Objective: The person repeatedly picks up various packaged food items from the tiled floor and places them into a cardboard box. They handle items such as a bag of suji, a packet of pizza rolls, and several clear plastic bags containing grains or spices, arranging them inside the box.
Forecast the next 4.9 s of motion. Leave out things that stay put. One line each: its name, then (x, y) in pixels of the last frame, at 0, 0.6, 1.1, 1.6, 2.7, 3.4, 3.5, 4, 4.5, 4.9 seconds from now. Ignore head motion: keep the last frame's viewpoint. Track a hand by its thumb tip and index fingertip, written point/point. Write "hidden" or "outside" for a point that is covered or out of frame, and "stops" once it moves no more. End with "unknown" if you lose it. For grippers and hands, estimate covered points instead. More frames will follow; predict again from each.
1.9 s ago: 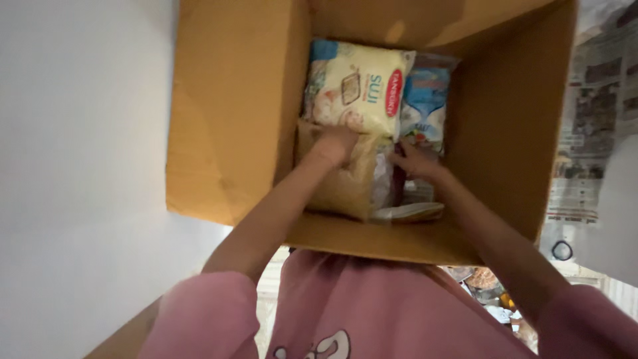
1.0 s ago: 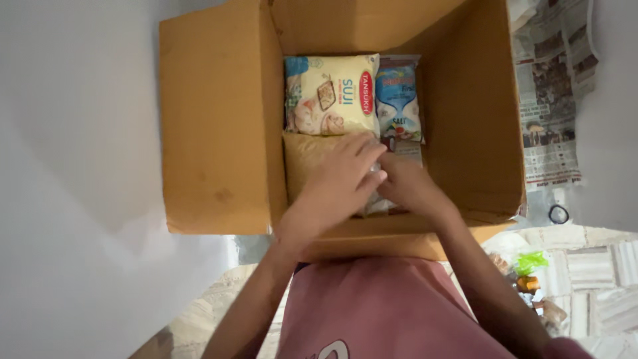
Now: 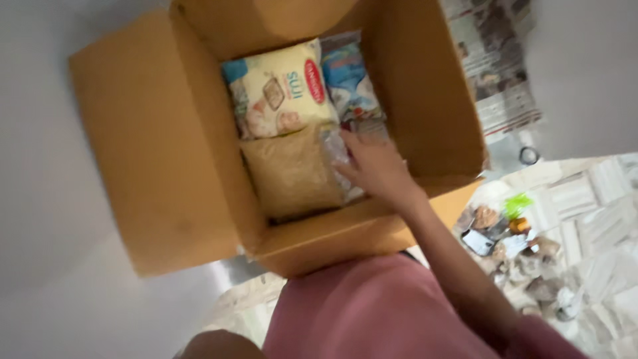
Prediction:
knotted clear bags of greenish and brown seeds: (546, 292) (546, 292) (546, 292) (546, 292) (546, 292) (546, 292) (546, 292) (546, 292) (546, 292) (522, 315)
left hand: (350, 318)/(360, 276) (442, 297)/(437, 251) outside outside outside outside outside (560, 348)/(553, 339) (522, 312)/(517, 308) (503, 317)/(498, 314)
right hand: (337, 163)/(343, 129) (505, 282)/(494, 238) outside outside outside outside outside (544, 345)/(541, 339) (516, 326)/(527, 322) (512, 319)/(517, 310)

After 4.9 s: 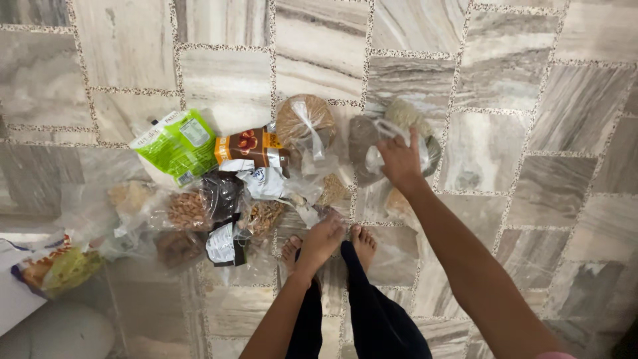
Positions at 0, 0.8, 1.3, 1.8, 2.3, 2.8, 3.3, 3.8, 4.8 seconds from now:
knotted clear bags of greenish and brown seeds: (393, 143) (338, 256) (382, 357) outside outside hidden hidden hidden outside
left hand: (343, 228)/(339, 224) (328, 325)/(325, 313) outside outside unknown
right hand: (386, 170)/(379, 147) (345, 324)/(353, 288) outside unknown

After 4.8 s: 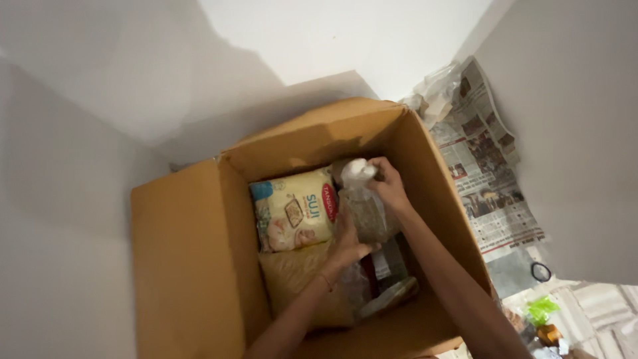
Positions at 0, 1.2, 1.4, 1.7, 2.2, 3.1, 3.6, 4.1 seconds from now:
knotted clear bags of greenish and brown seeds: (365, 202) (366, 188) (364, 190) (360, 188) (362, 189) (359, 202) (357, 204) (349, 200)
left hand: (380, 248)/(342, 202) (354, 227)/(343, 193) (356, 225)/(337, 194) (357, 224)/(335, 190) (353, 222)/(335, 190) (331, 233)/(331, 205) (326, 218)/(327, 207) (332, 218)/(338, 204)
right hand: (368, 185)/(368, 168) (354, 219)/(393, 188) (354, 228)/(391, 191) (356, 226)/(387, 189) (356, 230)/(389, 188) (341, 237)/(337, 205) (334, 240)/(333, 208) (335, 244)/(338, 215)

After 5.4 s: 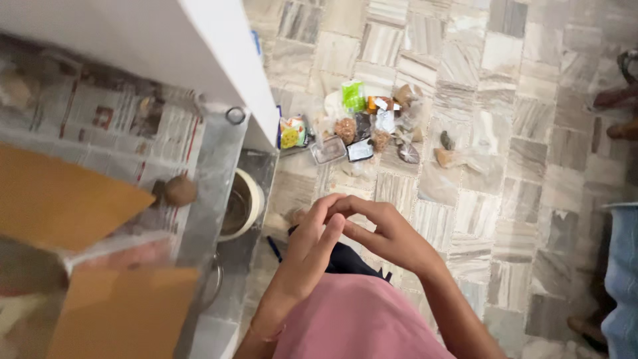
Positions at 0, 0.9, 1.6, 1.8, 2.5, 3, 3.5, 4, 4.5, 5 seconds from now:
round clear bag of tan grain: (406, 97) (406, 97) (406, 97) (406, 97) (407, 93) (433, 64) (458, 32) (447, 0) (406, 74) (316, 196)
left hand: (339, 216)/(347, 195) (419, 114)/(413, 97) (403, 122)/(398, 123) (395, 129)/(390, 132) (396, 118)/(393, 117) (427, 64)/(419, 76) (451, 18)/(443, 30) outside/(448, 12) (416, 69)/(412, 75) (318, 176)/(330, 208)
right hand: (337, 225)/(328, 210) (424, 121)/(423, 112) (416, 113)/(416, 114) (414, 110)/(418, 109) (413, 96)/(413, 100) (451, 65)/(451, 73) (494, 46)/(492, 58) (468, 1)/(468, 13) (426, 53)/(427, 60) (332, 111)/(346, 121)

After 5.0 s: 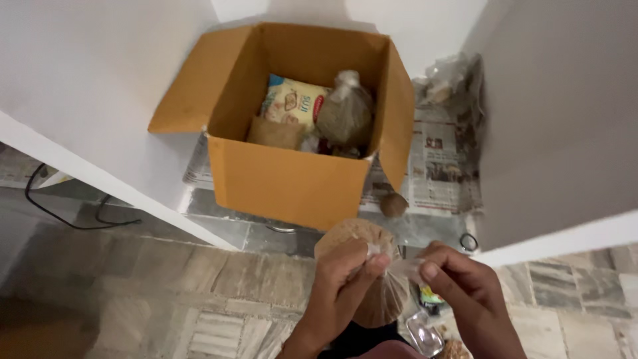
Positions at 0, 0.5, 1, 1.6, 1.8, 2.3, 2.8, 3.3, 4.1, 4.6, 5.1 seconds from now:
round clear bag of tan grain: (361, 271) (219, 20) outside outside (275, 20) (283, 59) (287, 55) (272, 42) (285, 91) (298, 109) (310, 137)
left hand: (383, 259)/(360, 277) (257, 93)/(254, 113) outside (287, 10)/(280, 30) (304, 43)/(298, 59) (308, 87)/(306, 99) (307, 93)/(305, 102) (307, 85)/(307, 97) (297, 159)/(302, 136) (325, 187)/(321, 165) (292, 170)/(293, 172)
right hand: (427, 269)/(424, 284) (335, 105)/(328, 127) outside (296, 41)/(295, 47) (310, 65)/(307, 73) (310, 92)/(311, 96) (319, 86)/(322, 90) (306, 70)/(309, 73) (302, 99)/(307, 102) (297, 103)/(301, 106) (310, 160)/(316, 160)

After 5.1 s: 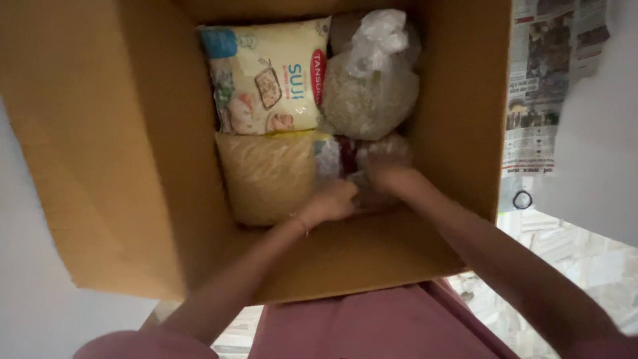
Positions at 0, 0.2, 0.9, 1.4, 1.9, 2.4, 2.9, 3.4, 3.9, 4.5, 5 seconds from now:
round clear bag of tan grain: (384, 170) (388, 177) (407, 182) (404, 204) stops
left hand: (356, 206)/(352, 200) (349, 189)/(344, 186) (335, 148)/(352, 128) (312, 143)/(322, 129) (328, 119)/(318, 92) (352, 124)/(335, 86) (347, 134)/(333, 105) (335, 135)/(313, 105) (330, 140)/(312, 113) (466, 245)/(459, 206) outside
right hand: (369, 172)/(370, 160) (377, 166)/(380, 167) (379, 190)/(388, 185) (358, 186)/(366, 179) (361, 141)/(376, 108) (357, 161)/(365, 107) (355, 162)/(358, 126) (360, 171)/(367, 106) (354, 166)/(362, 104) (462, 251)/(463, 195) outside

